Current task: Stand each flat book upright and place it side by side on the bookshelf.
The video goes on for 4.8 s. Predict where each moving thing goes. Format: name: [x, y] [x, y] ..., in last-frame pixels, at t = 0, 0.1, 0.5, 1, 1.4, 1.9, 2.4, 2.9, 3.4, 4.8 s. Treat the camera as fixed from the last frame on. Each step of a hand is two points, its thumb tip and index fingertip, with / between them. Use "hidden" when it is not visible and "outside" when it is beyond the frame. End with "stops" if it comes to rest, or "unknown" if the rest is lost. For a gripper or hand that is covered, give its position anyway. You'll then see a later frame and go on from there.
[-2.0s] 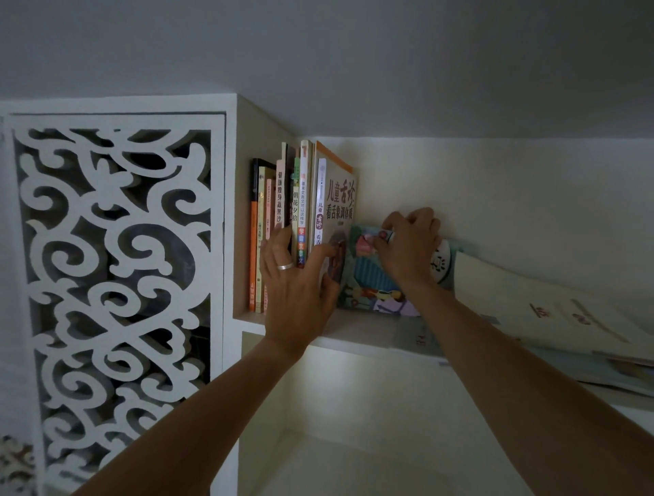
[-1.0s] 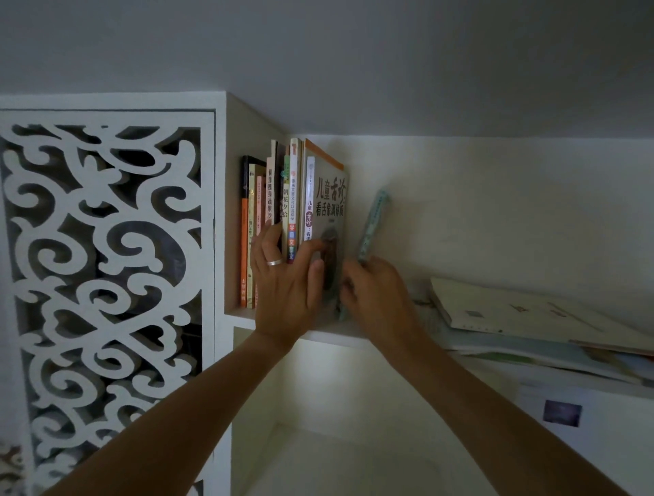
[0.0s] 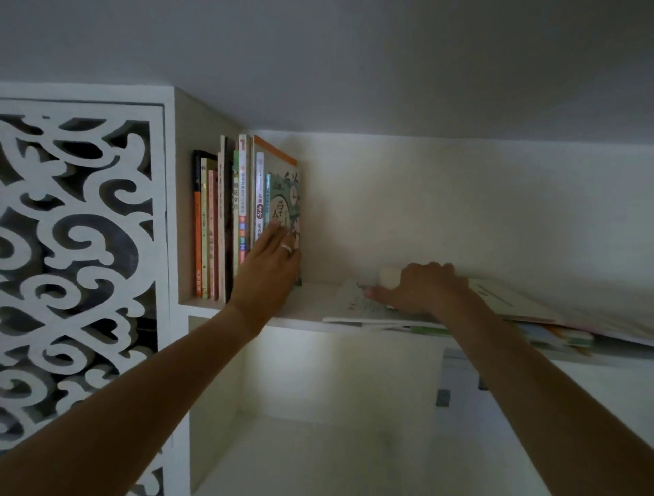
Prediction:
cream paperback book: [480, 297] [483, 296] [478, 294] [434, 295] [415, 290] [335, 216] [287, 211] [294, 220] [294, 248] [294, 248]
bunch of thin pale blue booklets: [409, 319] [409, 319] [409, 319] [409, 319] [409, 319] [409, 319] [409, 319] [409, 319] [441, 323] [298, 210]
left hand: [280, 272]/[286, 251] [285, 268]/[285, 251] [296, 258]/[287, 249] [333, 290]/[335, 276] [335, 279]/[329, 276] [303, 246]/[297, 212] [288, 254]/[285, 220] [288, 262]/[292, 244] [375, 289]/[373, 298] [324, 265]/[291, 224]
right hand: [351, 285]/[408, 278] [356, 296]/[406, 290] [374, 256]/[400, 273] [365, 294]/[350, 265] [354, 288]/[347, 273] [351, 244]/[357, 250] [263, 256]/[283, 216] [288, 283]/[297, 219] [369, 339]/[373, 303] [269, 215]/[289, 208]

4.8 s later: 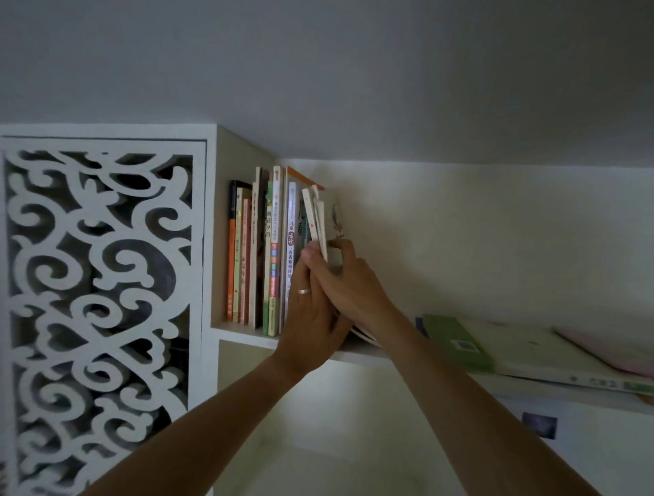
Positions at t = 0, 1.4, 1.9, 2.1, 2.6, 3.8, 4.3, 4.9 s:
bunch of thin pale blue booklets: [332, 240] [349, 255] [349, 255] [349, 255] [328, 226] [317, 248] stops
thick green and cream book: [531, 353] [576, 363] [576, 368] [526, 333] [389, 250] [369, 254] stops
blue and lavender workbook: hidden [502, 367] [502, 367] [502, 367] [502, 367] [510, 357] [468, 300] [367, 260]
left hand: [355, 293]/[322, 251] [415, 307]/[418, 302] [473, 368]/[458, 337] [444, 299]/[427, 302] [371, 250]/[349, 203] [405, 294]/[402, 292] [374, 260]/[374, 253] [370, 287]/[359, 241]
right hand: [302, 243]/[321, 235] [435, 328]/[462, 328] [465, 370]/[466, 346] [477, 342]/[472, 322] [372, 279]/[376, 291] [456, 387]/[443, 336] [450, 272]/[448, 284] [366, 276]/[357, 271]

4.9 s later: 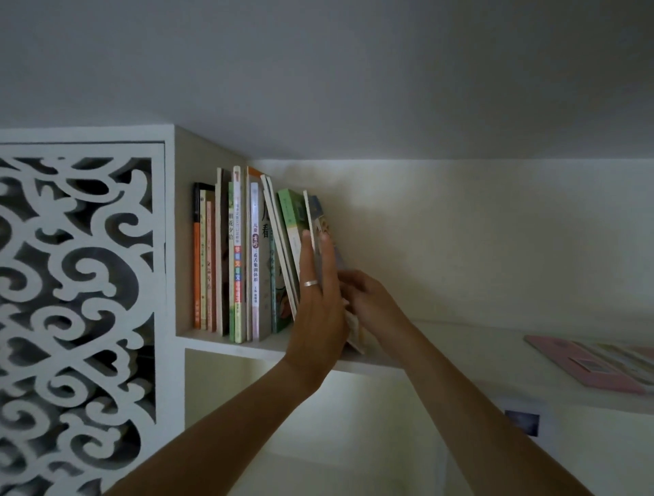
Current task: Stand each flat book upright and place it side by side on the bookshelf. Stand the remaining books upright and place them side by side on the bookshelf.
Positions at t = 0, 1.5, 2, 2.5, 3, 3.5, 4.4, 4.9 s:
thick green and cream book: [295, 240] [295, 240] [295, 240] [293, 251] [295, 258] [273, 248] [235, 255] [276, 253]
blue and lavender workbook: [329, 261] [314, 257] [312, 255] [306, 242] [309, 240] [312, 238] [303, 250] [317, 246]
thin pink booklet: [598, 365] [482, 358] [375, 257] [320, 251] [316, 249] [304, 244] hidden hidden
left hand: [339, 288]/[322, 241] [407, 329]/[423, 312] [314, 294]/[309, 271] [288, 282]/[289, 262] [275, 286]/[254, 243] [275, 285]/[257, 245] [280, 291]/[272, 287] [287, 292]/[279, 289]
right hand: [335, 277]/[327, 272] [442, 390]/[443, 333] [384, 269]/[380, 277] [285, 320]/[322, 269] [285, 325]/[321, 271] [272, 313]/[313, 269] [271, 302]/[286, 257] [287, 313]/[306, 255]

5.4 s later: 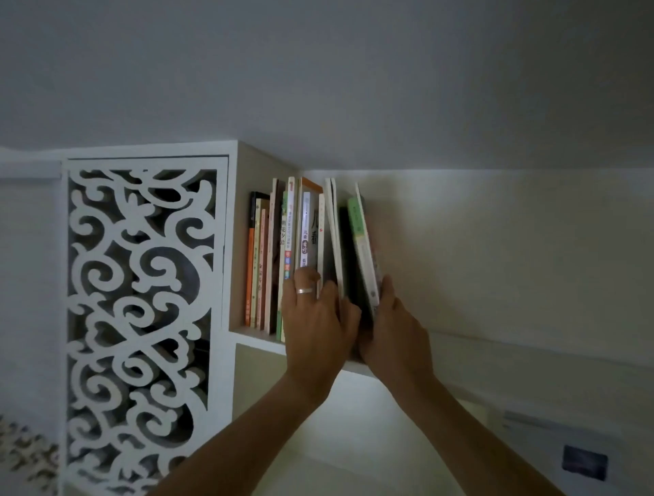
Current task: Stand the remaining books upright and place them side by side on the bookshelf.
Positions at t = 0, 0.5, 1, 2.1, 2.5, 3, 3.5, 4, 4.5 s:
bunch of thin pale blue booklets: [337, 251] [340, 251] [334, 268] [323, 259] [321, 248] [352, 226] [332, 249] [333, 238] [324, 243]
thick green and cream book: [364, 261] [361, 267] [362, 274] [334, 268] [335, 257] [327, 246] [318, 233] [328, 238] [315, 231]
blue and lavender workbook: [369, 251] [363, 251] [367, 260] [353, 256] [353, 251] [352, 253] [351, 255] [358, 252] [350, 235]
thin pink booklet: [377, 266] [374, 260] [374, 260] [358, 256] [359, 248] stops
left hand: [345, 298]/[337, 299] [345, 294]/[337, 261] [331, 255]/[327, 261] [326, 265]/[325, 288] [298, 230]/[301, 243] [397, 308]/[360, 232] [336, 242]/[331, 247] [339, 275]/[317, 235] [366, 287]/[357, 277]
right hand: [343, 318]/[385, 274] [358, 318]/[381, 276] [342, 361]/[377, 271] [326, 392]/[361, 280] [316, 329]/[369, 263] [339, 295]/[379, 262] [322, 312]/[367, 265] [360, 299]/[365, 293] [366, 295]/[361, 294]

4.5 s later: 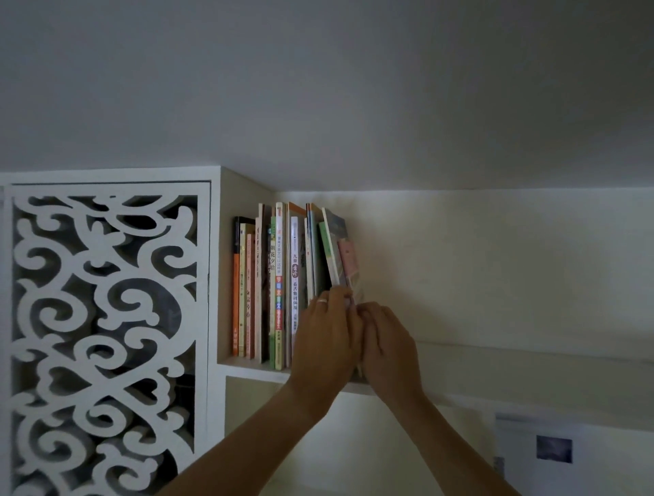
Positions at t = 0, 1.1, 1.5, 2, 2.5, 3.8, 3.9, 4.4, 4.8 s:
thick green and cream book: [331, 261] [331, 261] [331, 261] [331, 261] hidden [352, 279] [349, 275] [341, 279] [343, 280]
blue and lavender workbook: [340, 256] [360, 292] [333, 284] [365, 263] [304, 232] [324, 257] [324, 255] [323, 263] [326, 267]
thin pink booklet: [350, 271] [357, 288] [360, 293] [355, 294] [351, 295] hidden hidden hidden [345, 289]
left hand: [360, 306]/[352, 297] [387, 402]/[354, 303] [326, 286]/[329, 300] [371, 296]/[367, 268] [315, 262]/[324, 267] [338, 303]/[311, 272] [339, 292]/[317, 267] [335, 297]/[326, 282] [341, 303]/[327, 292]
right hand: [362, 315]/[354, 313] [354, 324]/[360, 322] [364, 324]/[364, 303] [355, 309]/[351, 289] [346, 343]/[386, 289] [356, 325]/[369, 305] [351, 318]/[364, 304] [346, 324]/[350, 299] [345, 325]/[353, 301]

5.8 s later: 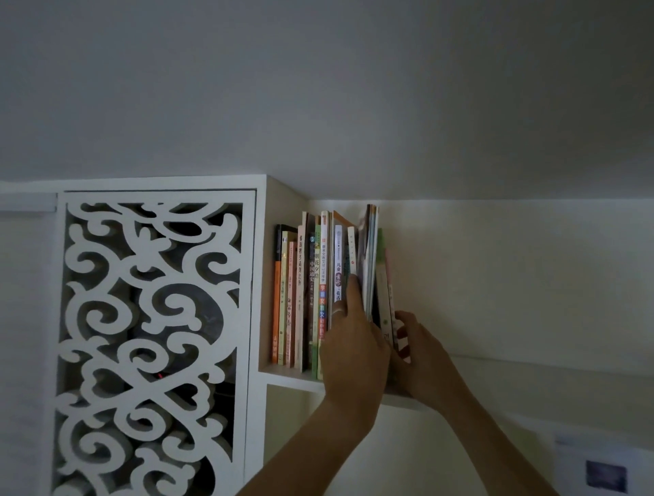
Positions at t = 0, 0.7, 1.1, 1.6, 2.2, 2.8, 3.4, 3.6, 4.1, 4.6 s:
bunch of thin pale blue booklets: [368, 266] [359, 281] stops
blue and lavender workbook: [373, 266] [364, 281] stops
yellow book with white spine: [323, 286] [323, 286] [323, 286] [343, 281] [322, 283] [319, 284] [193, 284] [180, 288] [117, 297] [129, 307]
left hand: [367, 311]/[346, 267] [331, 299]/[322, 288] [340, 304]/[319, 295] [351, 309]/[336, 307] [328, 304]/[320, 304] [313, 325]/[302, 256] [235, 325]/[225, 251] [216, 324]/[208, 248] [218, 332]/[197, 248] [210, 340]/[199, 251]
right hand: [379, 340]/[388, 313] [366, 351]/[381, 306] [371, 342]/[380, 309] [364, 344]/[385, 306] [359, 347]/[391, 290] [335, 335]/[391, 290] [300, 313]/[360, 288] [281, 315]/[348, 286] [278, 313]/[352, 286] [275, 310]/[350, 285]

